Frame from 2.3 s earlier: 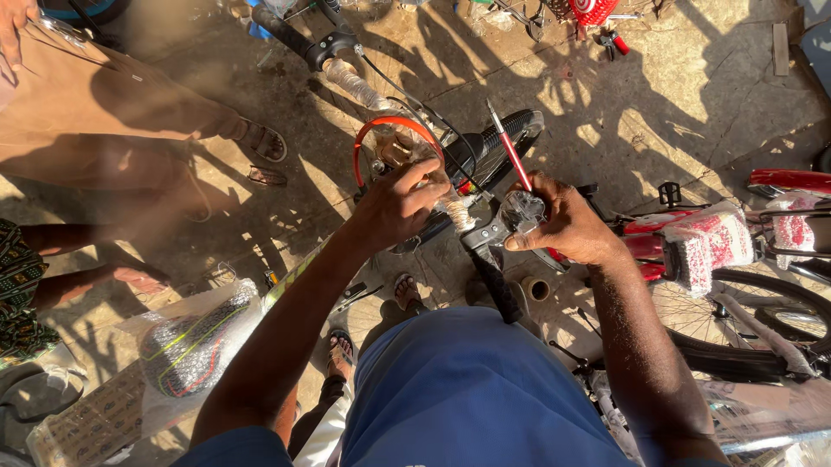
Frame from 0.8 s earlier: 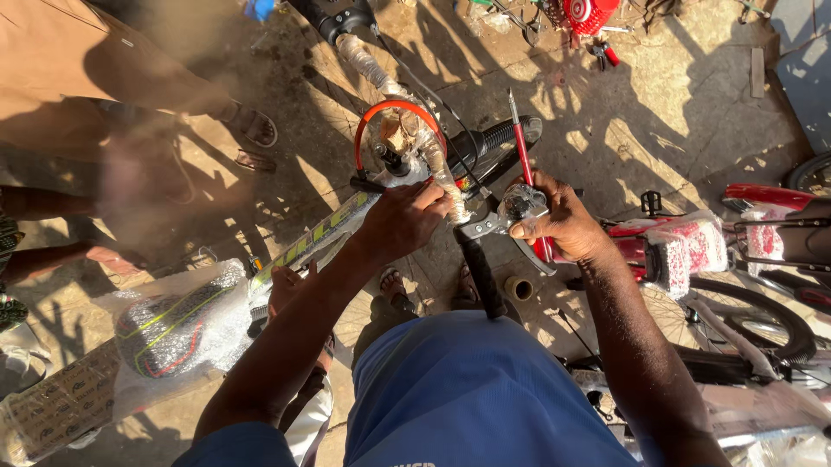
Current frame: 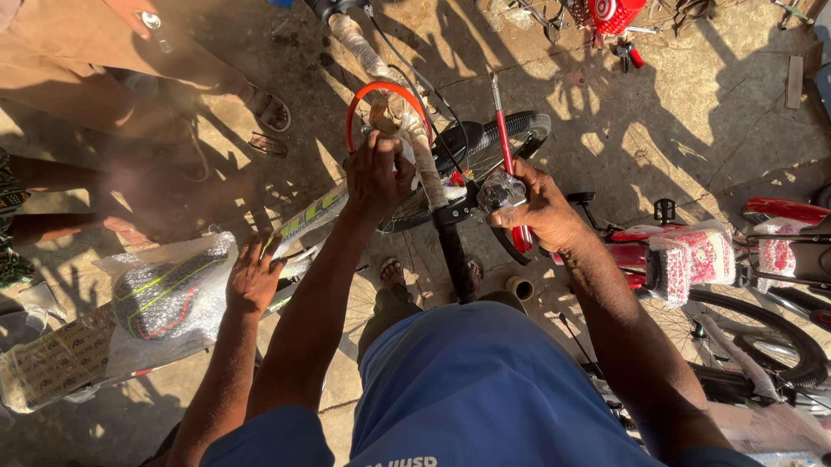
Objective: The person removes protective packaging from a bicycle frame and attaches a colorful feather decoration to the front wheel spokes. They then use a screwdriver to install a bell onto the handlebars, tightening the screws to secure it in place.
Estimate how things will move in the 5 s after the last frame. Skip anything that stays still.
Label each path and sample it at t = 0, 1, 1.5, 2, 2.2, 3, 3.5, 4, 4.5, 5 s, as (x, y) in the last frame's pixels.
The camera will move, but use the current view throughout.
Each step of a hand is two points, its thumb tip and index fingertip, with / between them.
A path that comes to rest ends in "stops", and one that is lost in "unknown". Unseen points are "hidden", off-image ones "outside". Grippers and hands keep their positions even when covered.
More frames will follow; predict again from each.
red screwdriver: (506, 153) (509, 152) (511, 150) (510, 152) (510, 149) (504, 151) (515, 149) (526, 161) (528, 173) (536, 173)
silver and black bicycle bell: (501, 193) (501, 195) (505, 193) (505, 192) (506, 193) (497, 193) (507, 193) (523, 193) (526, 199) (533, 202)
small clear plastic bag: (504, 189) (504, 192) (508, 189) (507, 189) (509, 190) (499, 189) (510, 189) (526, 189) (530, 195) (537, 198)
grey and neon green bicycle: (325, 210) (310, 201) (310, 198) (306, 201) (309, 203) (315, 202) (328, 195) (335, 197) (387, 220) (361, 195)
brown paper handlebar wrapping: (412, 127) (410, 133) (409, 126) (407, 129) (416, 129) (421, 136) (415, 127) (416, 126) (423, 117) (435, 124)
left hand: (395, 153)/(393, 147) (418, 205)/(416, 203) (410, 193)/(405, 178) (425, 206)/(419, 209) (421, 225)/(415, 227) (438, 200)/(451, 198) (422, 191)/(433, 205) (439, 173)/(434, 166) (446, 193)/(437, 198) (442, 167)/(450, 172)
right hand: (497, 217)/(490, 172) (493, 218)/(496, 175) (492, 215)/(496, 173) (494, 216)/(496, 173) (497, 213)/(509, 165) (482, 223)/(488, 181) (503, 218)/(497, 178) (536, 201)/(508, 180) (532, 212)/(511, 190) (543, 211)/(517, 186)

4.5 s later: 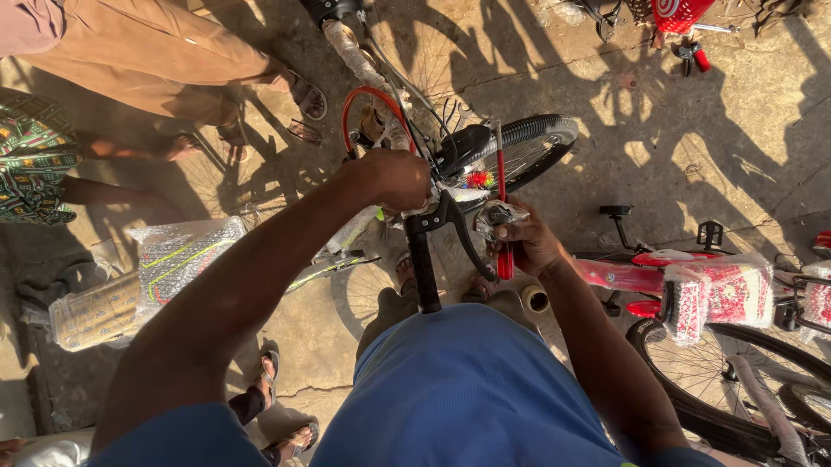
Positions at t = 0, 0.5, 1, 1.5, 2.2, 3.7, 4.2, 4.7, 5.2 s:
red screwdriver: (503, 192) (511, 192) (501, 187) (539, 185) (480, 163) (462, 262) (437, 236) (520, 307) (508, 292)
silver and black bicycle bell: (499, 218) (505, 221) (495, 221) (519, 226) (459, 184) (396, 198) (405, 185) (403, 173) (388, 171)
small clear plastic bag: (503, 214) (509, 218) (501, 217) (527, 225) (462, 180) (397, 202) (404, 189) (404, 176) (388, 174)
grey and neon green bicycle: (353, 227) (318, 204) (312, 205) (302, 197) (292, 192) (297, 203) (296, 195) (298, 192) (284, 186)
left hand: (414, 206)/(407, 209) (402, 182)/(412, 187) (409, 213)/(427, 201) (392, 205)/(395, 203) (406, 214)/(417, 215) (393, 156)/(411, 163) (410, 145)/(420, 150) (417, 127)/(428, 132) (400, 123)/(412, 134)
right hand: (499, 232)/(488, 207) (510, 233)/(494, 204) (502, 233)/(493, 193) (507, 248)/(510, 204) (446, 186)/(460, 179) (446, 264)/(437, 231) (444, 257)/(434, 220) (437, 254)/(420, 222) (436, 232)/(414, 207)

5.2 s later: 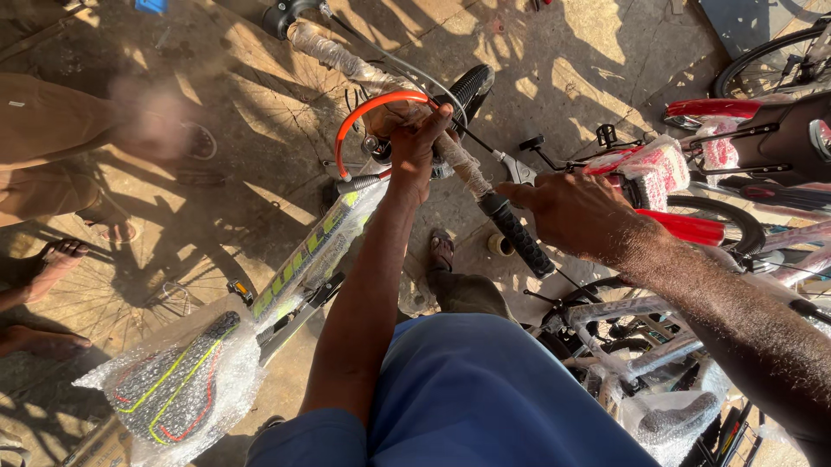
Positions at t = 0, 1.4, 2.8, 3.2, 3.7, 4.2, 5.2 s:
red screwdriver: (660, 224) (636, 236) (618, 235) (587, 260) (567, 238) (608, 280) (593, 231)
grey and neon green bicycle: (325, 227) (325, 227) (320, 232) (317, 237) (331, 249) (322, 247) (324, 255)
left hand: (447, 110)/(446, 120) (444, 105)/(448, 117) (439, 109)/(445, 124) (441, 108)/(449, 119) (458, 146)/(456, 154) (451, 128)/(457, 144) (456, 139)/(463, 143)
right hand: (543, 204)/(498, 189) (512, 194)/(487, 180) (506, 199)/(492, 184) (500, 203)/(488, 185) (457, 173)/(452, 158) (506, 217)/(492, 202) (438, 102)/(434, 90)

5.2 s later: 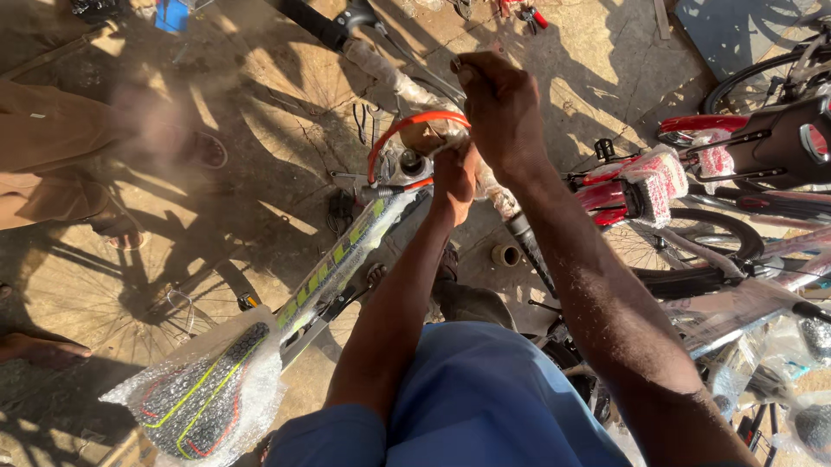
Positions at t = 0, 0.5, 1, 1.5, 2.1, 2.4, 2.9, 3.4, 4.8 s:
red screwdriver: (611, 208) (603, 186) (564, 135) (566, 209) (489, 227) (485, 233) (484, 267) (654, 235) hidden
grey and neon green bicycle: (345, 246) (337, 244) (352, 246) (371, 223) (386, 222) (387, 229) (367, 239) (401, 183) (378, 206)
brown paper handlebar wrapping: (444, 117) (437, 118) (436, 124) (451, 110) (451, 113) (443, 112) (483, 99) (453, 100) (406, 79)
left hand: (473, 133)/(478, 137) (460, 122)/(462, 146) (459, 124)/(462, 145) (498, 172)/(479, 184) (485, 171)/(470, 167) (502, 150)/(491, 131) (498, 162)/(487, 134) (484, 154)/(500, 146) (474, 129)/(478, 122)
right hand: (466, 85)/(461, 77) (506, 199)/(501, 179) (507, 176)/(509, 167) (546, 177)/(527, 166) (478, 167)/(471, 172) (483, 165)/(469, 162) (464, 209)/(458, 205) (587, 170)/(593, 171) (568, 75)/(575, 79)

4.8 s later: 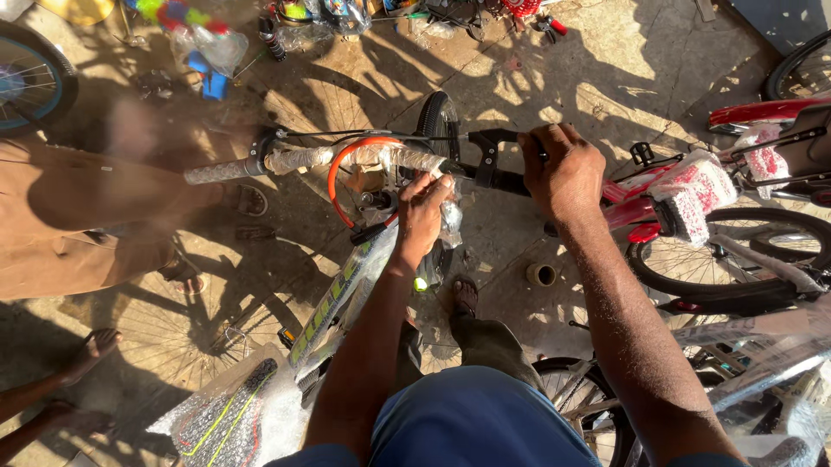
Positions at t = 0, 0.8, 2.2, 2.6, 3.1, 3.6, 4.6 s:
red screwdriver: hidden hidden hidden hidden (478, 265) (498, 308) (524, 363)
silver and black bicycle bell: (448, 218) (452, 197) (389, 248) (376, 267) (390, 289) (421, 259) (487, 319)
small clear plastic bag: (449, 226) (463, 208) (335, 305) (283, 349) (298, 388) (369, 388) (548, 381)
grey and neon green bicycle: (344, 283) (339, 291) (334, 302) stops
left hand: (451, 187)/(455, 180) (440, 178)/(440, 145) (370, 232)/(389, 222) (341, 228)/(386, 229) (391, 237)/(413, 255) (402, 237)/(417, 230) (476, 300)/(474, 288)
right hand: (525, 138)/(535, 139) (515, 161)/(524, 151) (406, 248)/(411, 237) (403, 268)/(398, 250) (429, 308)/(397, 281) (429, 282)/(437, 277) (504, 290)/(488, 316)

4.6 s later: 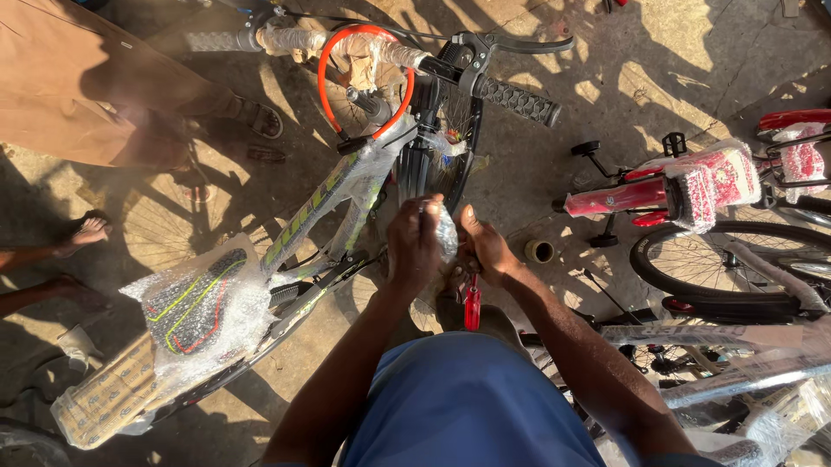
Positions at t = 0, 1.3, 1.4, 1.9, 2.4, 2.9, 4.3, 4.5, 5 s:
red screwdriver: (473, 288) (505, 272) (508, 289) (492, 204) (488, 240) (497, 265) (498, 245) (497, 245) (486, 245)
silver and black bicycle bell: (443, 235) (371, 188) (356, 180) (374, 158) (379, 171) (381, 180) (424, 195) (426, 198) (414, 181)
small clear plastic bag: (444, 235) (426, 98) stops
left hand: (429, 205)/(433, 198) (362, 178)/(377, 173) (347, 174)/(357, 165) (400, 166)/(376, 140) (403, 174)/(375, 130) (407, 183)/(378, 140) (443, 206)/(438, 166) (442, 206)/(435, 166) (436, 189)/(411, 152)
right hand: (468, 213)/(448, 238) (499, 185)/(482, 207) (508, 214)/(495, 237) (498, 272)/(508, 228) (525, 297)/(526, 261) (552, 285)/(517, 282) (481, 242)/(484, 231) (475, 240)/(493, 227) (471, 243)/(461, 224)

